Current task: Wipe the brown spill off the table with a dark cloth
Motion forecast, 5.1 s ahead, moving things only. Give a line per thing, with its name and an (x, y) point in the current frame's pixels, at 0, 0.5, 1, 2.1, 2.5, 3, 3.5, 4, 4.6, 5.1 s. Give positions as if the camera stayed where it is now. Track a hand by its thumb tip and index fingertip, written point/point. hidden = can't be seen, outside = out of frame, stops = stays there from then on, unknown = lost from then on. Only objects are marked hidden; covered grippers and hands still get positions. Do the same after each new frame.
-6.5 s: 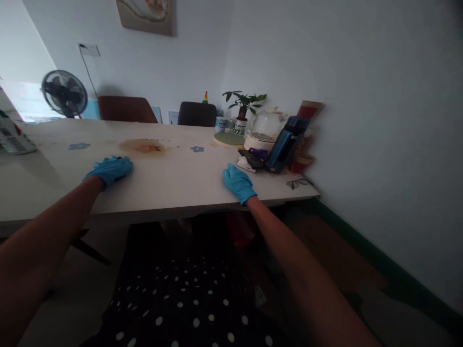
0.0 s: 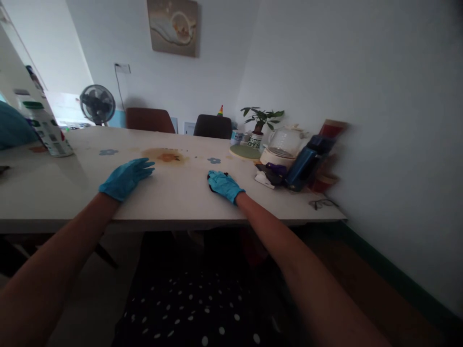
small dark wiping cloth: hidden (215, 167) (210, 173) (129, 178) (135, 170) (198, 164) (217, 165) (173, 161) (178, 160) (218, 164)

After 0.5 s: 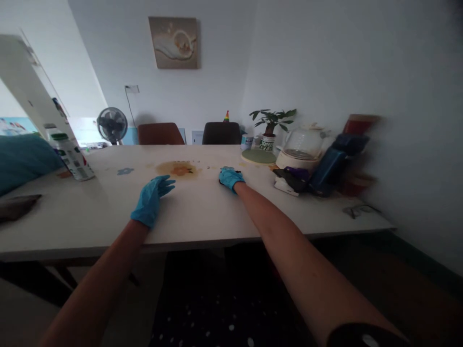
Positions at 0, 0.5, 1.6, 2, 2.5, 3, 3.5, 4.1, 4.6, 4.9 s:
small dark wiping cloth: (229, 176) (225, 183) (146, 197) (150, 187) (211, 175) (231, 174) (186, 175) (190, 173) (231, 173) (232, 175)
right hand: (222, 174)/(222, 173) (219, 184)/(215, 181) (128, 211)/(129, 203) (135, 193)/(137, 192) (202, 177)/(204, 175) (225, 174)/(228, 170) (175, 178)/(179, 171) (184, 173)/(185, 172) (225, 173)/(225, 171) (226, 175)/(229, 173)

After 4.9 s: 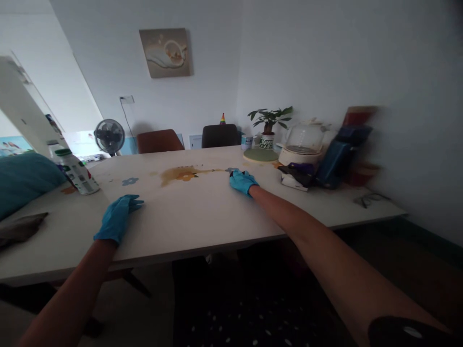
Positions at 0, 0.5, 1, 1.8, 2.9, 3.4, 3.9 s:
small dark wiping cloth: (237, 176) (201, 187) (178, 191) (235, 179) hidden (206, 177) (199, 200)
right hand: (231, 177)/(233, 175) (189, 193)/(191, 184) (167, 197)/(168, 190) (230, 180)/(230, 178) unknown

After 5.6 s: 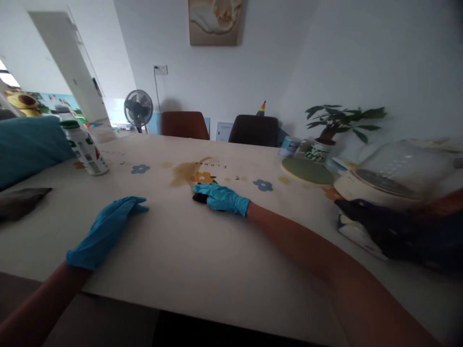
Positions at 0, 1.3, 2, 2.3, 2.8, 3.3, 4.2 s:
small dark wiping cloth: hidden (179, 170) (206, 216) (221, 183) (217, 163) (192, 171) (224, 189)

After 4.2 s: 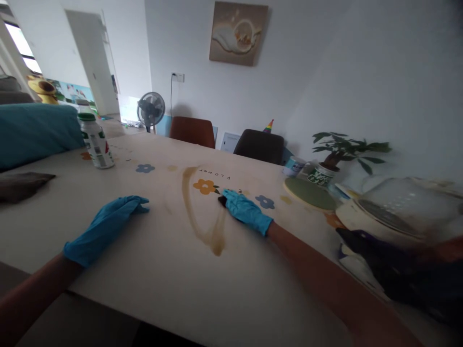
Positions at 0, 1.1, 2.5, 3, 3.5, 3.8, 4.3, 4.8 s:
small dark wiping cloth: (224, 200) (163, 189) hidden (215, 183) (155, 189) (160, 210) (228, 248) (230, 229)
right hand: (222, 201)/(218, 193) (160, 193)/(156, 182) unknown

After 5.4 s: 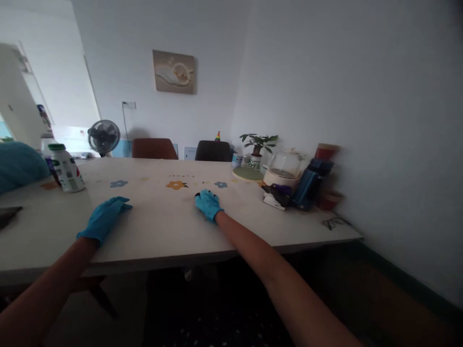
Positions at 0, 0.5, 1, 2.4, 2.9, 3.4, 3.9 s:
small dark wiping cloth: (201, 198) (142, 202) hidden (160, 206) (202, 208) (218, 199) (170, 195)
right hand: (198, 196)/(196, 197) (133, 210)/(132, 208) unknown

